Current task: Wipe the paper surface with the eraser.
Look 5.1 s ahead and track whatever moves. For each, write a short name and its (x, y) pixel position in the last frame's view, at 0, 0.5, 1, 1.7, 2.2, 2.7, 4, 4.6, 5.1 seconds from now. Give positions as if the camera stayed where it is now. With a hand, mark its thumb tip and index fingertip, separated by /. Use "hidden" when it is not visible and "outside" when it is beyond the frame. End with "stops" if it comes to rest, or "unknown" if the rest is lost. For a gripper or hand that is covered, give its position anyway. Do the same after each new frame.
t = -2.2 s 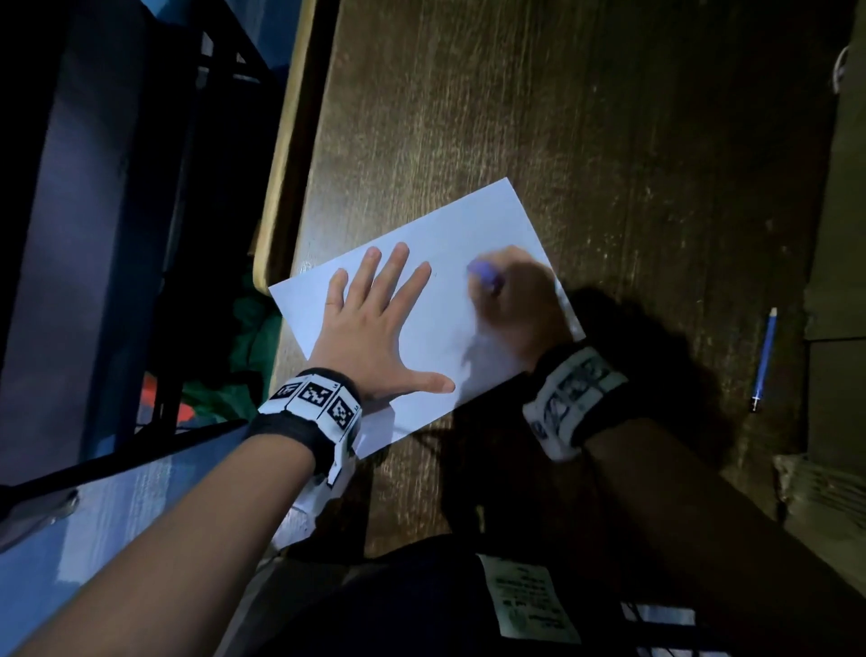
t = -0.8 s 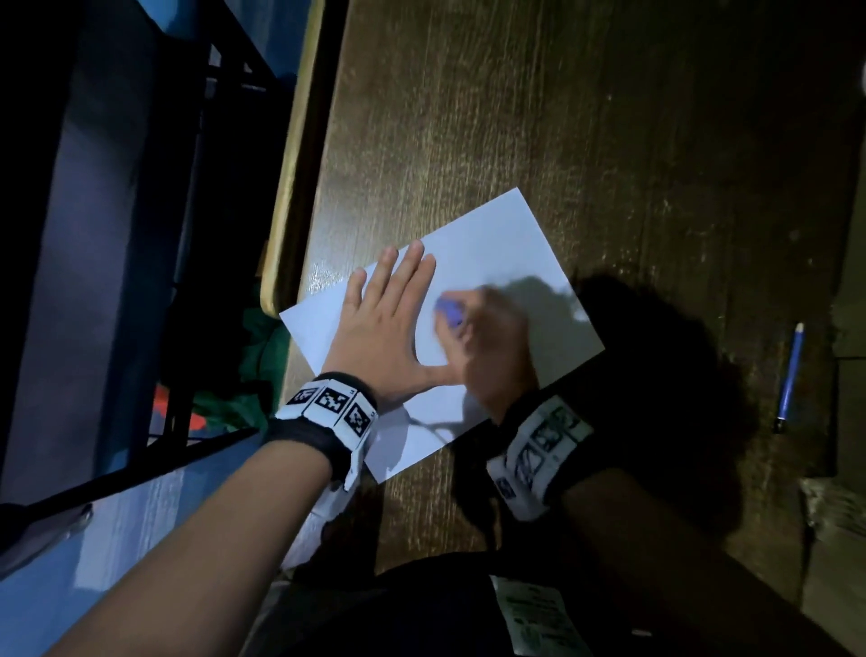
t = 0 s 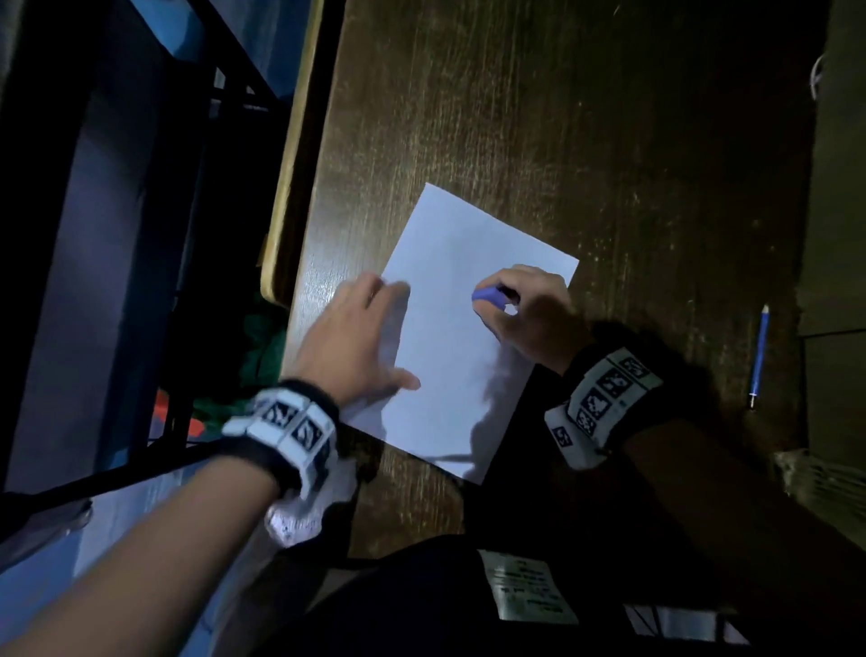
white sheet of paper: (453, 332) (448, 329) (448, 330) (446, 331) (445, 330) (446, 332) (426, 328) stops
purple eraser: (491, 295) (434, 293) (422, 323) (420, 324) (438, 273) (419, 329) (475, 345) (479, 329) (461, 351)
left hand: (422, 388)/(404, 291) (419, 386)/(417, 245) (418, 390)/(419, 246) (419, 391)/(418, 245) (421, 390)/(419, 244) (415, 395)/(419, 247) (448, 399)/(443, 284) (452, 405)/(445, 281) (452, 407)/(445, 278)
right hand: (489, 302)/(487, 301) (433, 295)/(435, 305) (420, 329)/(430, 340) (421, 328)/(426, 341) (435, 273)/(437, 285) (419, 335)/(424, 352) (466, 348)/(464, 346) (475, 330)/(474, 332) (457, 357)/(456, 360)

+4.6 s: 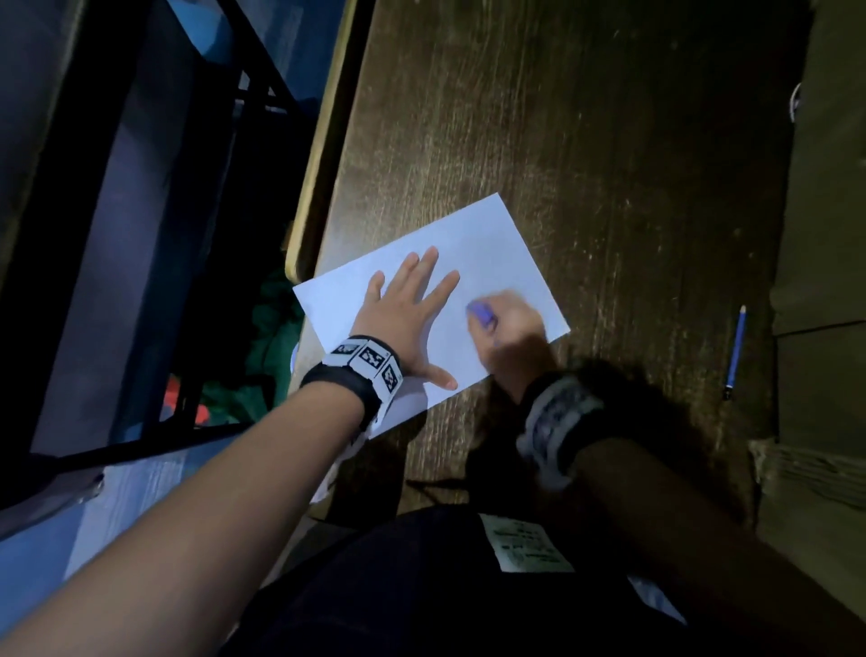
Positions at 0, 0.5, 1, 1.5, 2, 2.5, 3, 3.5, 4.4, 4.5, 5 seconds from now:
white sheet of paper: (434, 313) (433, 311) (434, 312) (433, 313) (433, 313) (445, 350) stops
purple eraser: (482, 314) (464, 332) (487, 298) (469, 331) (493, 309) (472, 346) (452, 319) (458, 302) (450, 363) (464, 285) (448, 332)
left hand: (454, 383)/(452, 270) (454, 385)/(452, 268) (455, 390)/(452, 270) (454, 388)/(452, 268) (436, 384)/(432, 270) (441, 386)/(417, 280) (444, 399)/(427, 279) (445, 403)/(427, 278) stops
right hand: (478, 315)/(477, 317) (460, 338)/(459, 340) (485, 300)/(483, 304) (464, 334)/(462, 335) (491, 312)/(487, 315) (464, 349)/(466, 347) (449, 324)/(451, 333) (457, 301)/(455, 310) (445, 365)/(445, 368) (457, 288)/(455, 294) (447, 332)/(447, 336)

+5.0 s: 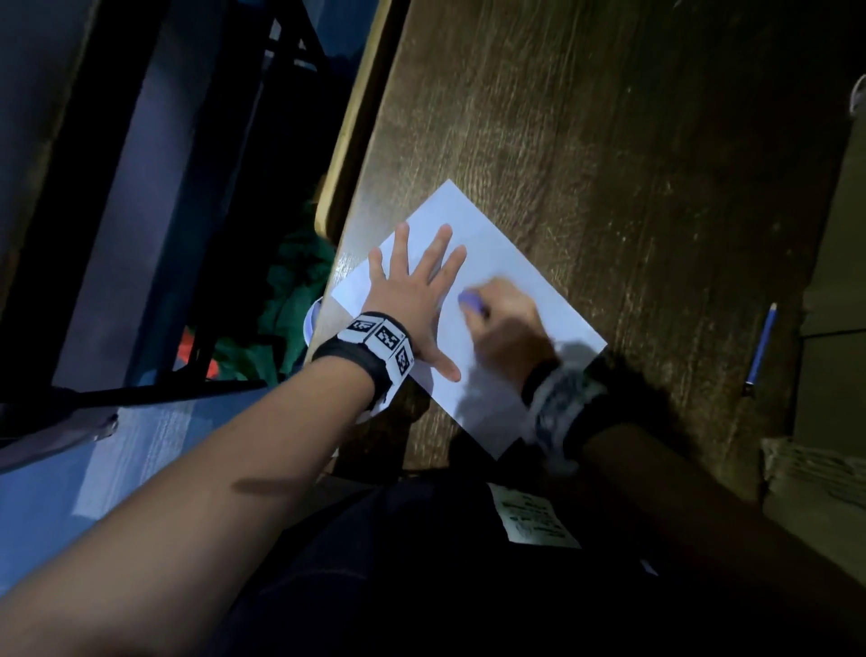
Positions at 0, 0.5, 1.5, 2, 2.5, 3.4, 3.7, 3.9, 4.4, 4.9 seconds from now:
white sheet of paper: (468, 320) (487, 280) (505, 273) (504, 273) (503, 279) (460, 313) (440, 310) stops
purple eraser: (474, 302) (496, 328) (477, 328) (495, 303) (537, 261) (509, 325) (489, 313) (487, 287) (464, 353) (499, 266)
left hand: (463, 376)/(455, 246) (443, 301)/(468, 243) (472, 368)/(466, 256) (472, 368)/(466, 256) (462, 373)/(470, 260) (408, 327)/(451, 251) (471, 376)/(456, 268) (466, 378)/(458, 261) stops
right hand: (472, 301)/(471, 306) (484, 329)/(486, 328) (473, 330)/(476, 338) (488, 302)/(491, 313) (533, 262)/(527, 265) (508, 328)/(506, 326) (481, 321)/(481, 319) (484, 292)/(484, 297) (460, 356)/(460, 360) (495, 264)/(495, 274)

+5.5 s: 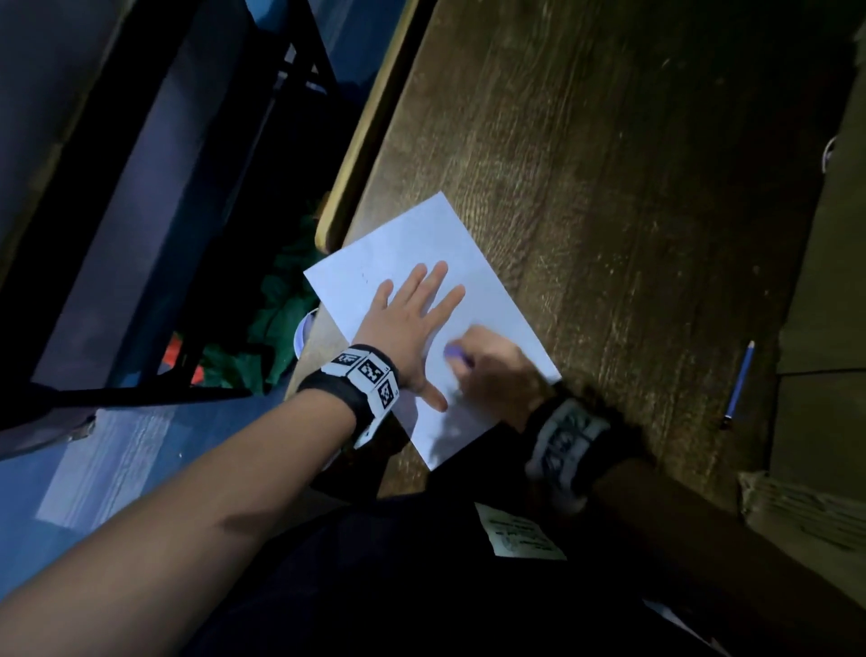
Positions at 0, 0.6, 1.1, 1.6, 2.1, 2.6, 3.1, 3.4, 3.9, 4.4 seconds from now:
white sheet of paper: (434, 325) (427, 300) stops
purple eraser: (459, 355) (504, 333) (465, 364) (492, 312) (483, 336) (479, 330) (507, 278) (477, 328) (487, 301) (454, 361)
left hand: (447, 405)/(455, 282) (417, 314)/(462, 293) (466, 388)/(466, 282) (465, 400)/(465, 281) (465, 401)/(475, 281) (465, 399)/(475, 275) (463, 401)/(475, 275) (462, 400)/(474, 276) (462, 400)/(473, 274) (455, 384)/(474, 272)
right hand: (453, 351)/(455, 362) (500, 335)/(497, 329) (463, 364)/(462, 370) (489, 315)/(485, 316) (481, 340)/(477, 342) (474, 334)/(472, 338) (502, 279)/(498, 280) (469, 332)/(465, 335) (482, 303)/(477, 300) (451, 361)/(447, 364)

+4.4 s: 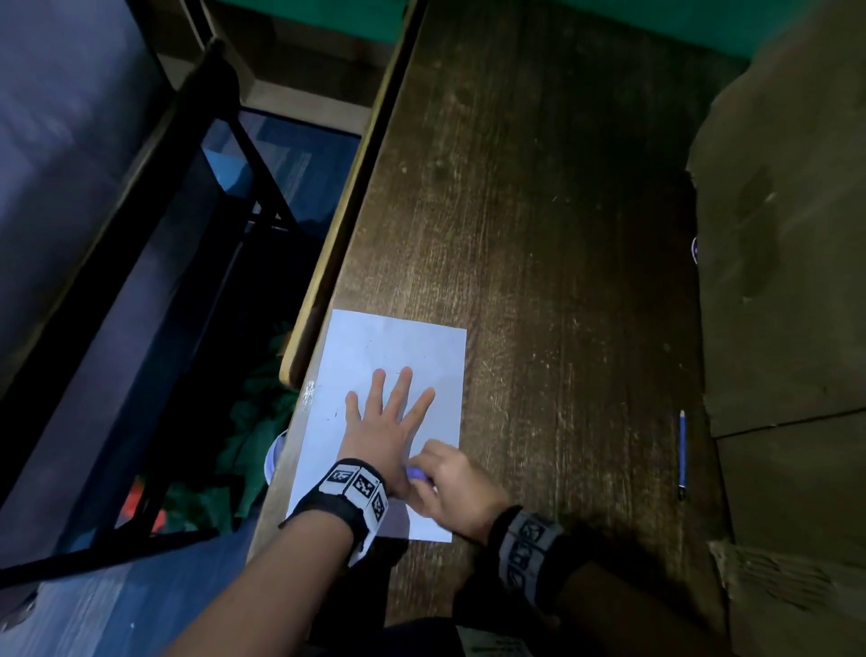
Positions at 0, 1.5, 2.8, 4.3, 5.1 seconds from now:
purple eraser: (417, 474) (427, 405) (395, 461) (375, 475) (388, 406)
left hand: (424, 496)/(426, 385) (403, 508)/(394, 394) (402, 504)/(395, 392) (373, 511)/(373, 393) (371, 516)/(373, 394)
right hand: (414, 475)/(411, 477) (424, 407)/(419, 408) (393, 464)/(395, 473) (370, 479)/(376, 489) (386, 408)/(387, 418)

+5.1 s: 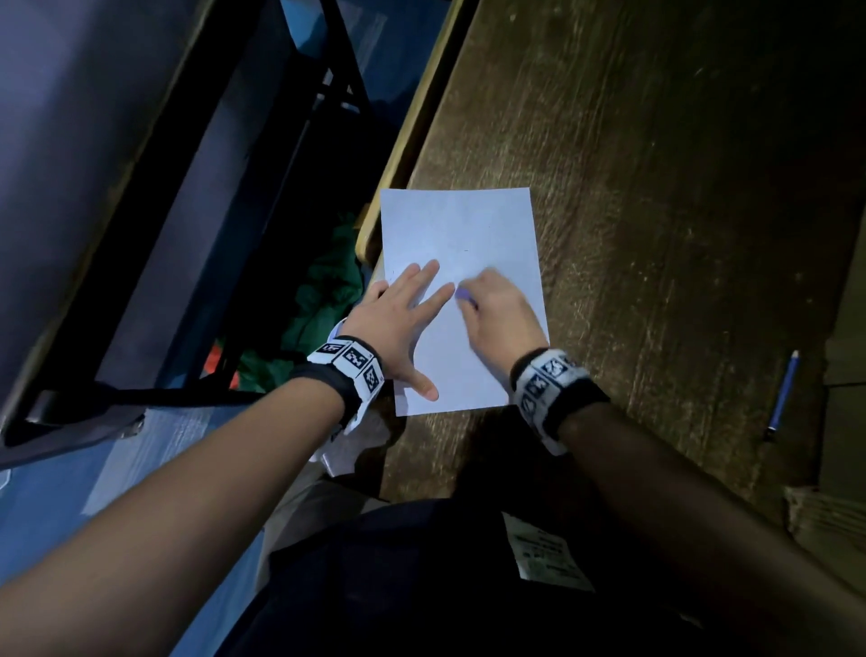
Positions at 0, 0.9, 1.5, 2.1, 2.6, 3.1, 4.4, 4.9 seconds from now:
purple eraser: (465, 294) (434, 346) (463, 282) (452, 329) (462, 298) (436, 364) (512, 331) (511, 300)
left hand: (437, 398)/(449, 281) (435, 396)/(436, 269) (437, 399)/(438, 268) (438, 398)/(437, 268) (438, 398)/(440, 268) (439, 398)/(437, 266) (410, 392)/(446, 271) (478, 402)/(482, 291)
right hand: (464, 296)/(463, 306) (433, 353)/(437, 362) (462, 282)/(460, 292) (447, 330)/(450, 342) (460, 297)/(462, 308) (433, 371)/(438, 379) (505, 335)/(503, 328) (506, 301)/(503, 301)

